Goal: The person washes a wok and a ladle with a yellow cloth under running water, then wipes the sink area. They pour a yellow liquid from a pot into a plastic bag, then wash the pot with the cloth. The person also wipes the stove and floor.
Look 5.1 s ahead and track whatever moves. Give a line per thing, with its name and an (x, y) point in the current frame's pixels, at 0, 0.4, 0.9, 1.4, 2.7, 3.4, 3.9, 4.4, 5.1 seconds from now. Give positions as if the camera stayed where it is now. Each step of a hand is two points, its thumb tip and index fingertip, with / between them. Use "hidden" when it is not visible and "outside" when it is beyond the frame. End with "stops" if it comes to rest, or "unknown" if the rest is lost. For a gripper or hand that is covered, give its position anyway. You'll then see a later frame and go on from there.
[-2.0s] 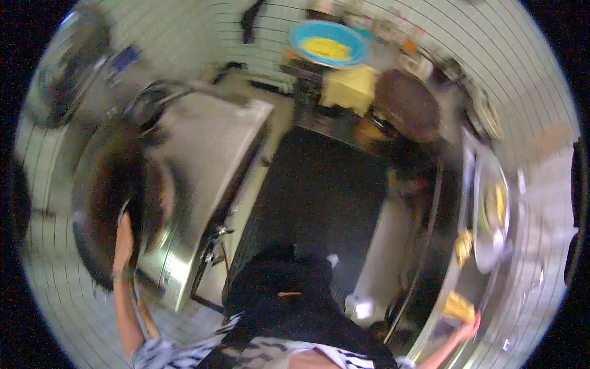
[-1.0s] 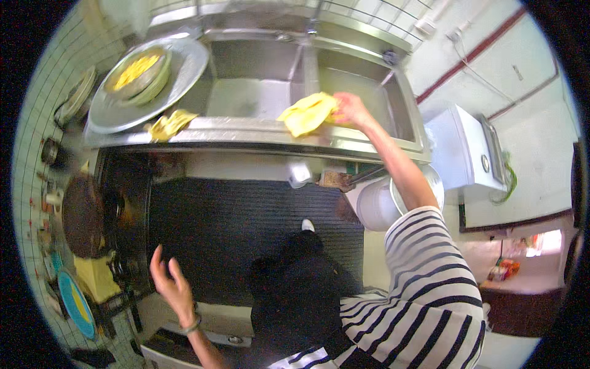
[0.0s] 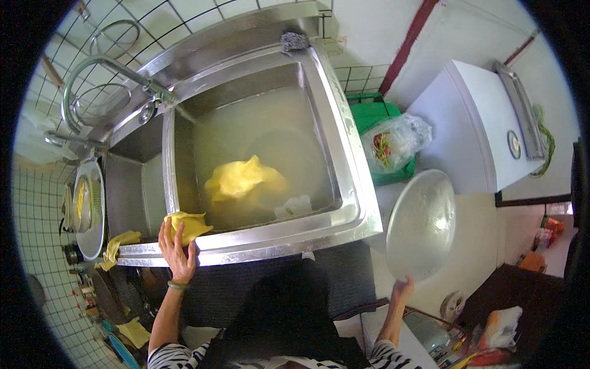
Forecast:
small yellow cloth: (188, 226) (185, 225) (178, 226) (173, 229) stops
large metal basin: (421, 226) (483, 145) (282, 57) (266, 81) (236, 113) stops
white detergent jug with pump: hidden hidden hidden hidden (262, 239) (138, 337) (148, 270) (152, 269) (149, 278)
left hand: (191, 241)/(181, 222) (196, 242)/(184, 224) (192, 236)/(186, 228) (192, 236)/(183, 225) (235, 309)/(228, 304) (149, 365)/(134, 360) (142, 293)/(121, 281) (140, 291)/(116, 274) (134, 300)/(113, 285)
right hand: (407, 275)/(406, 271) (485, 250)/(485, 239) (352, 124)/(357, 115) (332, 128)/(336, 124) (261, 244)/(264, 238) (119, 339)/(109, 336) (89, 171)/(100, 180) (106, 177)/(109, 184) (99, 186)/(105, 196)

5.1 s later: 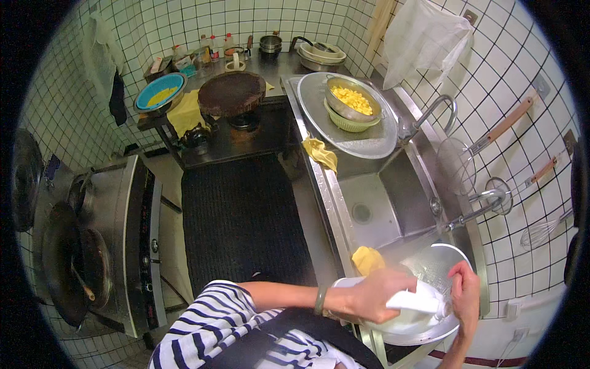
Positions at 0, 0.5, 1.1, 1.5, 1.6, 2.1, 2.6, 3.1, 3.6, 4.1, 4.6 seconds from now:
white detergent jug with pump: (395, 304) (396, 307) (401, 307) (391, 303) (388, 300) (378, 297) (368, 292) (368, 290) (360, 293) (358, 292) (380, 311)
left hand: (396, 308)/(411, 293) (394, 314)/(406, 302) (396, 312)/(407, 300) (387, 297)/(394, 287) (389, 294)/(394, 284) (383, 291)/(389, 277) (386, 295)/(392, 279) (383, 286)/(385, 271) (365, 286)/(375, 271) (366, 284)/(381, 265) (378, 305)/(385, 294)
right hand: (459, 277)/(452, 279) (459, 282)/(454, 283) (458, 287)/(453, 288) (446, 282)/(444, 281) (445, 283)/(444, 281) (444, 283)/(445, 284) (441, 281)/(443, 281) (437, 284)/(439, 282) (437, 287)/(437, 286) (435, 289)/(438, 286) (434, 296)/(434, 297)

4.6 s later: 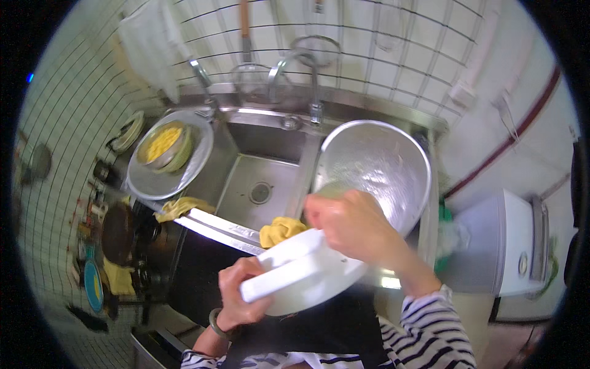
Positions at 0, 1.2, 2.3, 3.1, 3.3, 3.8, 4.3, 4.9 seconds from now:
small yellow cloth: (281, 232) (252, 246) hidden hidden hidden hidden hidden hidden
white detergent jug with pump: (304, 274) (185, 315) (205, 318) (181, 310) stops
steel pot with black handles: (152, 232) (152, 232) (152, 232) (160, 228) (164, 225) stops
orange plastic bag: (162, 238) (162, 238) (162, 238) (169, 240) (173, 240) stops
round pot lid: hidden hidden (141, 250) (141, 250) (141, 250) (153, 230) (166, 205) (182, 194)
left hand: (267, 290)/(258, 278) (176, 334)/(167, 332) (212, 331)/(209, 333) (205, 281)/(202, 281) (212, 278)/(209, 278) (212, 273)/(210, 273) (210, 270)/(210, 270) (213, 268)/(212, 267)
right hand: (314, 227)/(317, 226) (251, 251)/(245, 246) (186, 226)/(181, 225) (177, 236)/(173, 232) (183, 235)/(179, 230) (170, 218)/(160, 213) (175, 215)/(167, 209) (184, 231)/(180, 223)

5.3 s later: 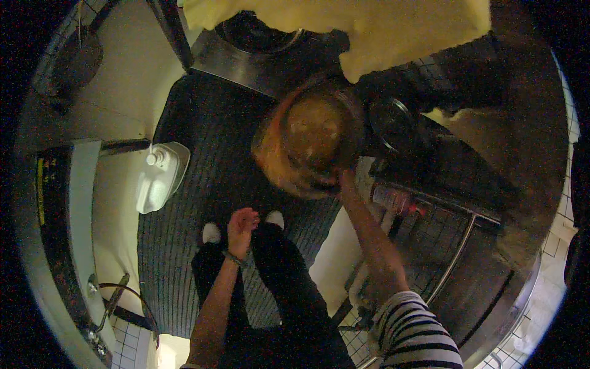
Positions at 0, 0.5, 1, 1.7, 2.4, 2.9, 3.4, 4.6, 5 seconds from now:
steel pot with black handles: (316, 132) (268, 315) outside outside (168, 339) (195, 322) (211, 349) (222, 345) (230, 332)
orange plastic bag: (281, 157) (286, 208) (341, 340) hidden (68, 304) (88, 292) (117, 331) (158, 337) (173, 331)
left hand: (250, 217)/(249, 210) (154, 268)/(178, 243) (238, 363)/(256, 341) (151, 367)/(159, 362) (232, 240)/(213, 255) (267, 255)/(246, 259) (261, 316)/(251, 308) (243, 315)/(239, 309) (246, 306)/(247, 299)
right hand: (328, 169)/(333, 162) (309, 326)/(307, 320) outside outside outside (183, 368)/(184, 364) outside/(199, 368) (210, 361)/(208, 356) (217, 346)/(217, 348)

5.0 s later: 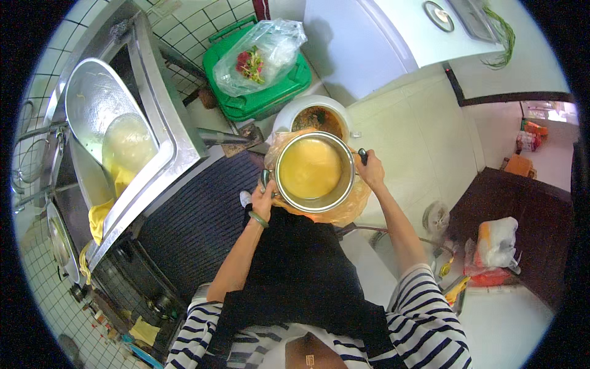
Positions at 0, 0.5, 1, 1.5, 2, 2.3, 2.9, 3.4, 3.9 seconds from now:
steel pot with black handles: (314, 172) (315, 165) (316, 160) (323, 159) (327, 154) (335, 152) (339, 153) (346, 158) (357, 149)
orange plastic bag: (343, 211) (344, 203) (334, 203) (334, 205) (287, 152) (289, 154) (286, 142) (281, 161) (243, 180)
left hand: (273, 181)/(274, 177) (272, 170)/(276, 177) (272, 161)/(276, 172) (283, 172)/(285, 179) (276, 167)/(283, 172) (283, 172)/(284, 173) (268, 149)/(272, 148) (275, 185)/(269, 191) (229, 202)/(236, 186)
right hand: (359, 160)/(366, 156) (366, 155)/(366, 151) (351, 185)/(351, 180) (353, 182)/(360, 175) (356, 170)/(355, 161) (366, 164)/(366, 152) (375, 157)/(373, 142) (391, 147)/(382, 124) (419, 131)/(401, 100)

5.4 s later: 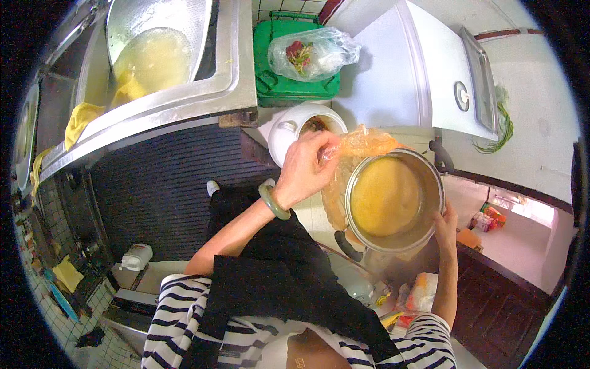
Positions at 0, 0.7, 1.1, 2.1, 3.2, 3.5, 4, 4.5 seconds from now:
steel pot with black handles: (395, 201) (388, 152) (393, 110) outside hidden hidden hidden hidden
orange plastic bag: (350, 157) (347, 140) (320, 110) hidden hidden hidden hidden hidden
left hand: (333, 155)/(333, 147) (332, 140)/(341, 137) (315, 100)/(333, 82) unknown
right hand: (434, 213)/(435, 193) (426, 149)/(423, 125) (442, 86)/(424, 60) unknown

